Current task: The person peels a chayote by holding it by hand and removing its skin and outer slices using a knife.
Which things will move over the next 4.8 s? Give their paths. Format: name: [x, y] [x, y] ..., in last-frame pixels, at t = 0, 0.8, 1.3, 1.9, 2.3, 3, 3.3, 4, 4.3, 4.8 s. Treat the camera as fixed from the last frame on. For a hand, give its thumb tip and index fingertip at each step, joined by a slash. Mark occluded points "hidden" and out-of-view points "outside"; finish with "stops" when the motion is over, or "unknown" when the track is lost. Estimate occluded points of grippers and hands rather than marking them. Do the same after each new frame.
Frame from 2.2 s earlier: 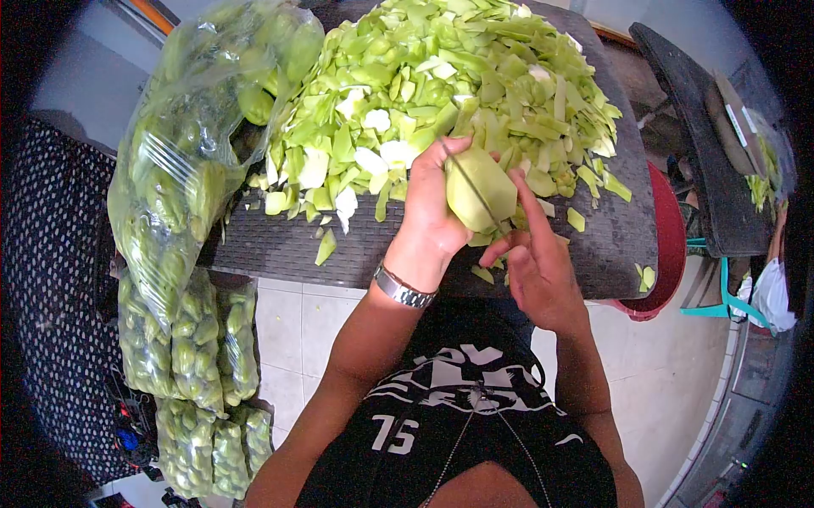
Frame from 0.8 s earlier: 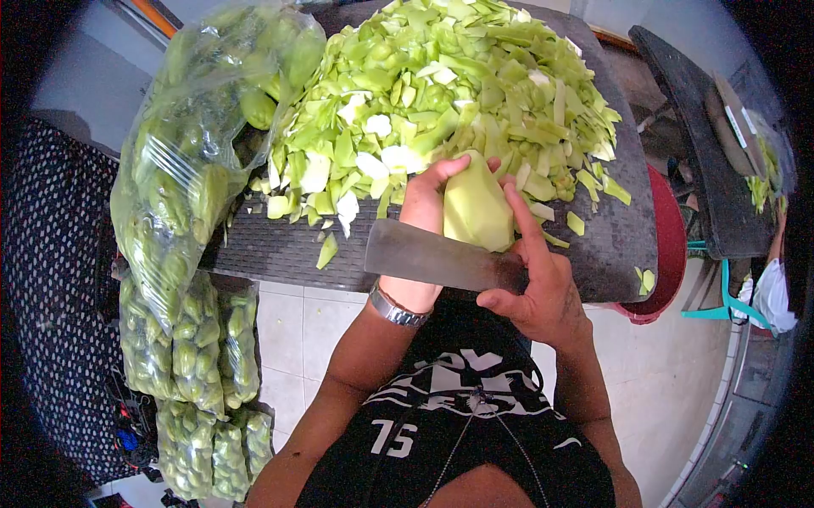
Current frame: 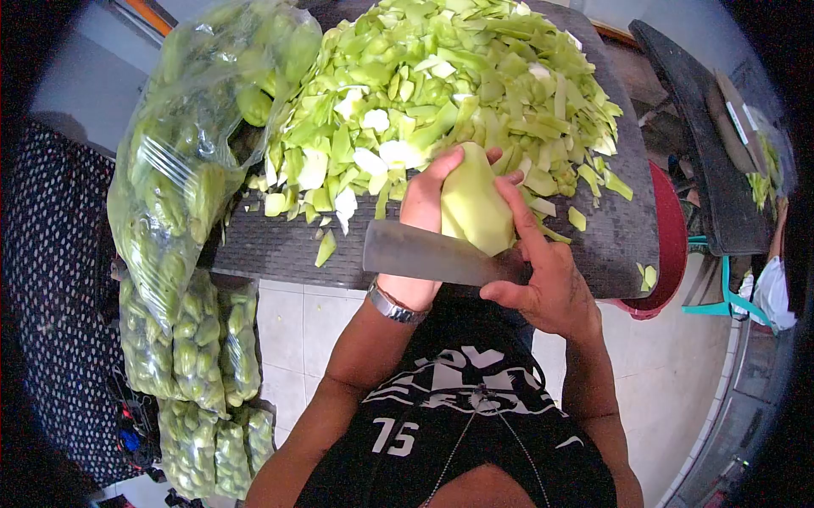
peeled chayote: [477, 202] [480, 208] [483, 199] [462, 185] [466, 200] [481, 213] [483, 212] [475, 214] [475, 230] [481, 234]
broad steel knife: [441, 257] [444, 277] [457, 258] [443, 218] [424, 249] [437, 252] [436, 249] [427, 241] [424, 267] [438, 270]
left hand: [459, 151]/[501, 156] [466, 143]/[500, 157] [448, 134]/[474, 132] [415, 135]/[446, 128] [449, 138]/[490, 157] [460, 152]/[503, 165] [447, 149]/[474, 150] [446, 144]/[484, 146] [459, 161]/[494, 166] [435, 160]/[471, 157]
right hand: [477, 296]/[509, 180] [482, 304]/[508, 183] [486, 294]/[515, 176] [481, 285]/[517, 187] [485, 295]/[503, 181] [498, 292]/[504, 190] [497, 295]/[507, 189] [488, 296]/[502, 191] [487, 303]/[491, 198] [490, 309]/[502, 198]

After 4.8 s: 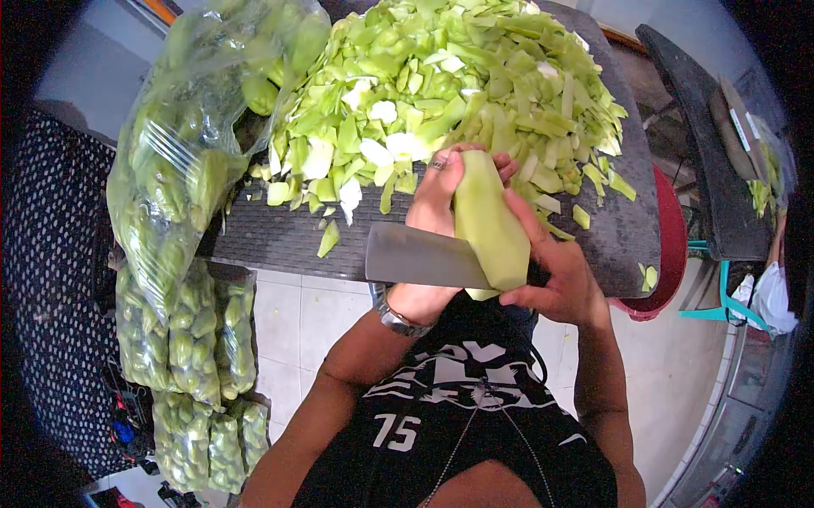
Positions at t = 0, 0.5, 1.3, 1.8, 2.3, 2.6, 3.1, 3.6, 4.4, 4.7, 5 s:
peeled chayote: [490, 226] [475, 228] [472, 225] [472, 212] [467, 207] [475, 215] [478, 197] [472, 184] [457, 180] [461, 176] [457, 167]
broad steel knife: [445, 262] [426, 261] [425, 264] [436, 232] [440, 210] [427, 218] [453, 167] [464, 184] [452, 172] [457, 166] [455, 155]
left hand: [446, 150]/[481, 150] [461, 138]/[503, 168] [462, 129]/[492, 165] [422, 133]/[450, 154] [409, 139]/[453, 143] [444, 150]/[474, 155] [349, 180]/[340, 155] [502, 189]/[474, 144] [485, 198]/[457, 134] [484, 198]/[459, 131] [481, 189]/[458, 119]
right hand: [496, 302]/[511, 191] [492, 299]/[502, 204] [493, 302]/[494, 222] [489, 270]/[500, 189] [494, 264]/[507, 184] [494, 269]/[506, 180] [502, 220]/[505, 181] [495, 221]/[501, 167] [491, 209]/[486, 161] [495, 203]/[496, 165] [489, 192]/[496, 153]

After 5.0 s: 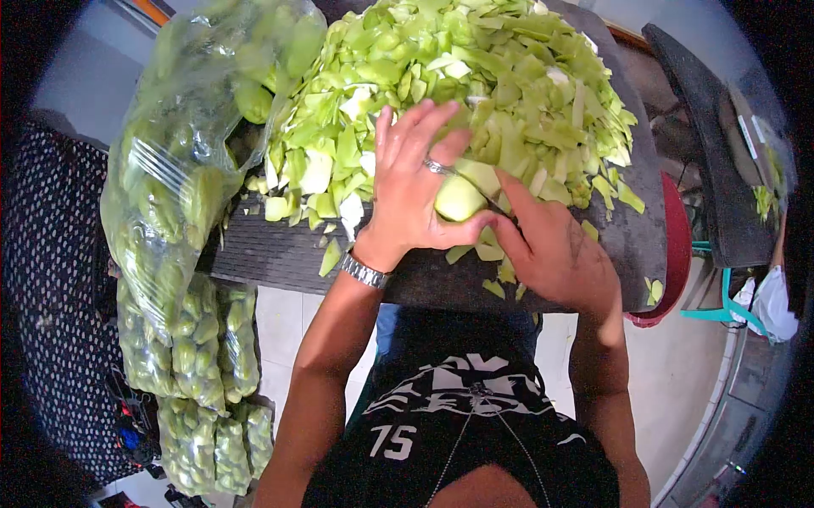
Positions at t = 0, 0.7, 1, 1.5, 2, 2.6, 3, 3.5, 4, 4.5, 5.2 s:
peeled chayote: [466, 190] [472, 190] [461, 177] [446, 163] [443, 168] [441, 170] [435, 170] [439, 177] [435, 175] [448, 176] [478, 254]
broad steel knife: [463, 178] [447, 153] [438, 139] [425, 126] [437, 148] [430, 151] [426, 153] [437, 172] [433, 170] [446, 166] [420, 283]
left hand: [490, 213]/[467, 138] [490, 225]/[437, 169] [477, 209]/[425, 169] [445, 184]/[411, 169] [466, 196]/[431, 121] [469, 202]/[415, 116] [462, 216]/[411, 128] [469, 205]/[447, 130] [466, 199]/[438, 130] [480, 215]/[442, 126] [366, 161]/[433, 157]
right hand: [499, 219]/[507, 175] [506, 219]/[521, 203] [494, 213]/[511, 176] [476, 201]/[487, 161] [475, 211]/[484, 180] [472, 222]/[487, 189] [453, 216]/[482, 192] [469, 219]/[483, 199] [463, 215]/[478, 186] [465, 225]/[489, 204] [481, 292]/[506, 235]

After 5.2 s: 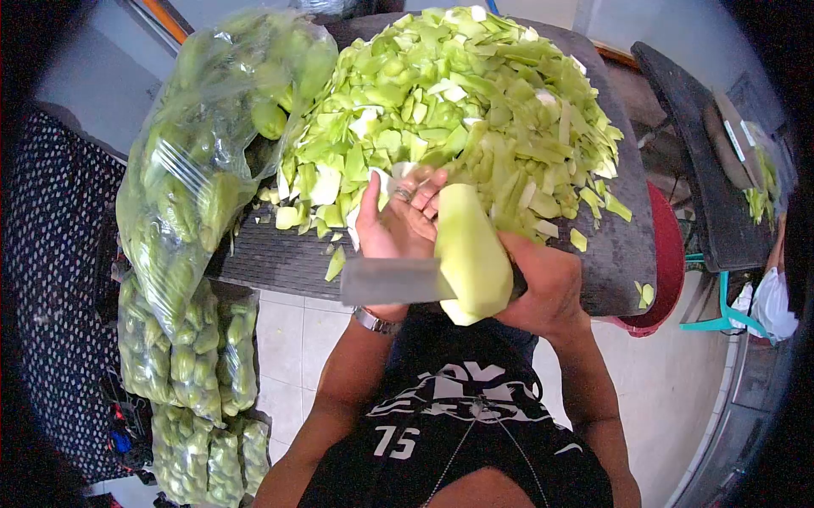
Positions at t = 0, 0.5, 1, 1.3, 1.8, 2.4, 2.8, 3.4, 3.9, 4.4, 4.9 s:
peeled chayote: [472, 254] [447, 234] [451, 239] [455, 231] [453, 246] [459, 232] [455, 232] [456, 255] [469, 254] [464, 254] [453, 268]
broad steel knife: [420, 281] [399, 239] [402, 252] [405, 245] [407, 262] [411, 219] [420, 212] [403, 269] [415, 262] [407, 253] [399, 275]
left hand: [374, 172]/[432, 170] [433, 172]/[475, 177] [429, 173]/[481, 178] [425, 184]/[467, 182] [429, 179]/[471, 187] [377, 188]/[450, 169] [416, 191]/[462, 190] [457, 195]/[496, 206] [458, 192]/[481, 184] [472, 182]/[514, 200] [473, 187]/[488, 211]
right hand: [475, 290]/[497, 236] [470, 285]/[478, 202] [477, 283]/[478, 200] [490, 282]/[486, 211] [484, 289]/[470, 225] [494, 275]/[498, 203] [495, 267]/[493, 207] [492, 295]/[479, 219] [493, 295]/[503, 206] [502, 315]/[499, 242] [492, 322]/[476, 252]

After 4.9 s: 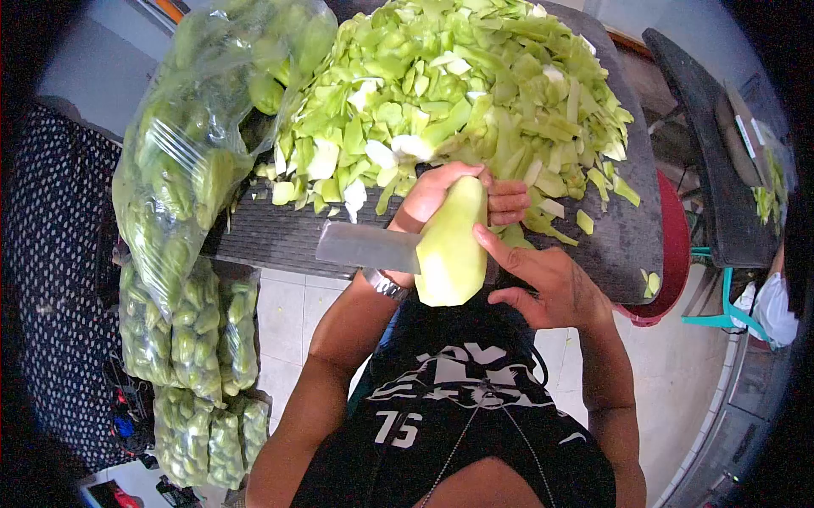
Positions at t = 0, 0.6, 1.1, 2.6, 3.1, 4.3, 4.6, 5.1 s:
peeled chayote: [453, 245] [490, 217] [491, 190] [487, 209] [497, 202] [414, 189] [418, 187] [421, 192]
broad steel knife: [396, 251] [443, 171] [447, 164] [455, 177] [454, 165] [542, 125] [537, 141] [536, 156]
left hand: [476, 160]/[491, 186] [409, 158]/[483, 148] [517, 209]/[514, 193] [504, 233]/[504, 213] [524, 243]/[521, 206] [389, 170]/[440, 167] [393, 173]/[441, 163] [388, 175]/[446, 172]
right hand: [493, 304]/[478, 228] [521, 262]/[525, 183] [514, 249]/[530, 169] [548, 237]/[558, 153] [537, 233]/[547, 154] [587, 194]/[606, 138] [581, 212]/[600, 159] [571, 223]/[595, 174]

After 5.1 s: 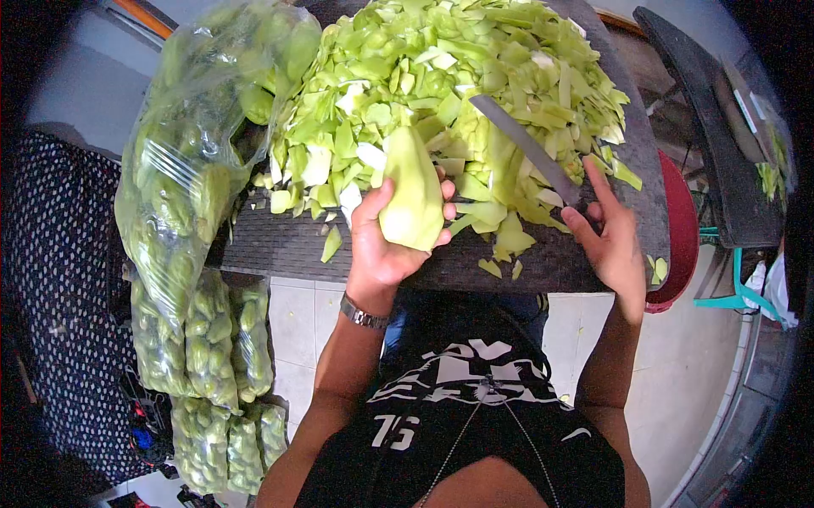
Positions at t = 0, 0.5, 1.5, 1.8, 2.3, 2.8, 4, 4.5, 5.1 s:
peeled chayote: [411, 192] [412, 192] [408, 187] [431, 175] [396, 163] [397, 174] [439, 173] [446, 171] [442, 187]
broad steel knife: [528, 146] [524, 156] [520, 161] [527, 149] [526, 144] [442, 181] [433, 150] [439, 140] [498, 131]
left hand: [375, 177]/[435, 169] [371, 181]/[428, 165] [366, 173]/[430, 163] [397, 158]/[448, 145] [390, 149]/[413, 144] [368, 144]/[398, 127] [397, 145]/[428, 124] [395, 149]/[435, 122] [385, 163]/[422, 149]
right hand: [569, 212]/[591, 160] [569, 218]/[585, 165] [565, 224]/[581, 170] [558, 220]/[579, 174] [558, 218]/[577, 177] [498, 247]/[501, 173] [466, 213]/[492, 144] [475, 203]/[500, 144] [524, 179]/[488, 197]

